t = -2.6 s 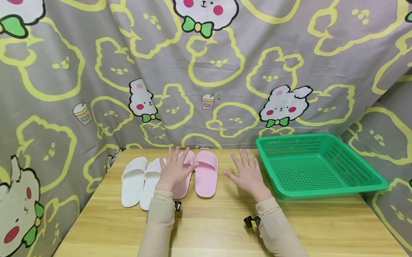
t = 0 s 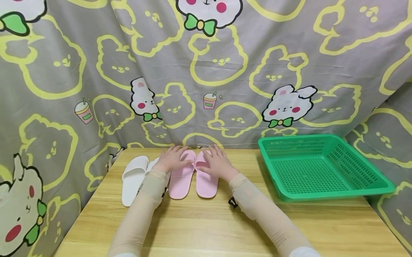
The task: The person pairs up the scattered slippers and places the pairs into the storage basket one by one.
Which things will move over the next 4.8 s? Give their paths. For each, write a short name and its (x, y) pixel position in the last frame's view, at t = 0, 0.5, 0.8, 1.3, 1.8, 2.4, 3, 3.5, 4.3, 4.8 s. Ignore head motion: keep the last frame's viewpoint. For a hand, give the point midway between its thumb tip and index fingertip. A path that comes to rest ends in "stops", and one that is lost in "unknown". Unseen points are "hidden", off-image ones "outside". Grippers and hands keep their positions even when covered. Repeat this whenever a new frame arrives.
pink slipper: (207, 175) (207, 175) (207, 175) (207, 175) (207, 175) (208, 177) (209, 178) (211, 177) (213, 177) (215, 177)
left hand: (190, 154) (190, 156) (191, 157) (190, 159) (190, 160) (191, 163) (191, 167) (191, 163) (187, 161) (186, 161)
right hand: (200, 159) (201, 160) (201, 160) (201, 159) (202, 159) (203, 160) (208, 159) (211, 158) (216, 158) (219, 159)

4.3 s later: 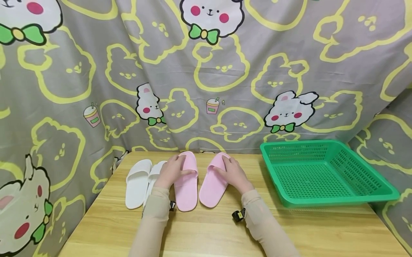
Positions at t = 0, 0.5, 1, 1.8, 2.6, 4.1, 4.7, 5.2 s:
pink slipper: (186, 181) (187, 181) (187, 182) (187, 180) (186, 175) (186, 168) (185, 165) (184, 164)
pink slipper: (215, 180) (217, 180) (219, 179) (222, 176) (222, 173) (223, 168) stops
left hand: (190, 164) (189, 164) (189, 165) (186, 163) (180, 159) (174, 155) stops
right hand: (218, 162) (221, 162) (225, 162) (230, 161) (232, 159) stops

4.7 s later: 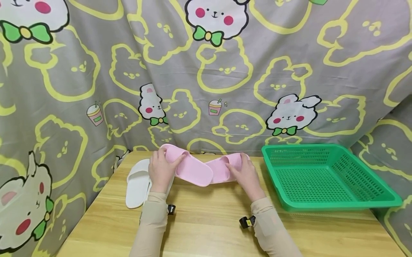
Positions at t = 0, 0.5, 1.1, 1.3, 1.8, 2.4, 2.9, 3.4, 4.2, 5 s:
pink slipper: (186, 166) (185, 164) (184, 162) (184, 162) (186, 162) (191, 163) (194, 163) (195, 164) (198, 166) (204, 167)
left hand: (175, 154) (175, 153) (175, 153) (174, 152) (175, 153) (180, 155) (184, 156) (186, 156) (187, 157) (192, 156)

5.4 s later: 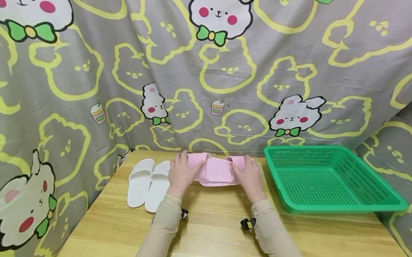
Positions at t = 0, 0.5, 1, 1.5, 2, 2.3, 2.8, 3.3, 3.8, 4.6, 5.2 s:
pink slipper: (208, 168) (210, 169) (212, 168) (213, 168) (213, 168) (214, 168) (216, 168) (217, 169) stops
left hand: (195, 157) (195, 158) (203, 163) (204, 168) (204, 169) (205, 169) (208, 170) (210, 169) (213, 170) stops

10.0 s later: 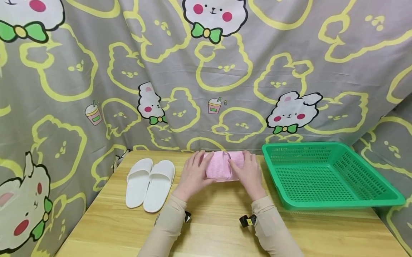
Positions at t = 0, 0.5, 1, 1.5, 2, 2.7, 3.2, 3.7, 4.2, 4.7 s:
pink slipper: (219, 165) (220, 165) (220, 164) (221, 164) (220, 164) (224, 162) (230, 159) (237, 157) (249, 151) (257, 148)
pink slipper: (234, 165) (235, 164) (235, 163) (236, 162) (235, 162) (240, 159) (246, 155) (254, 154) (266, 148) (275, 145)
left hand: (214, 168) (213, 166) (212, 166) (209, 163) (207, 161) (206, 161) (208, 161) (213, 161) (219, 160) (226, 158)
right hand: (237, 158) (238, 156) (238, 157) (239, 155) (238, 154) (243, 151) (251, 147) (260, 144) (273, 139) (281, 135)

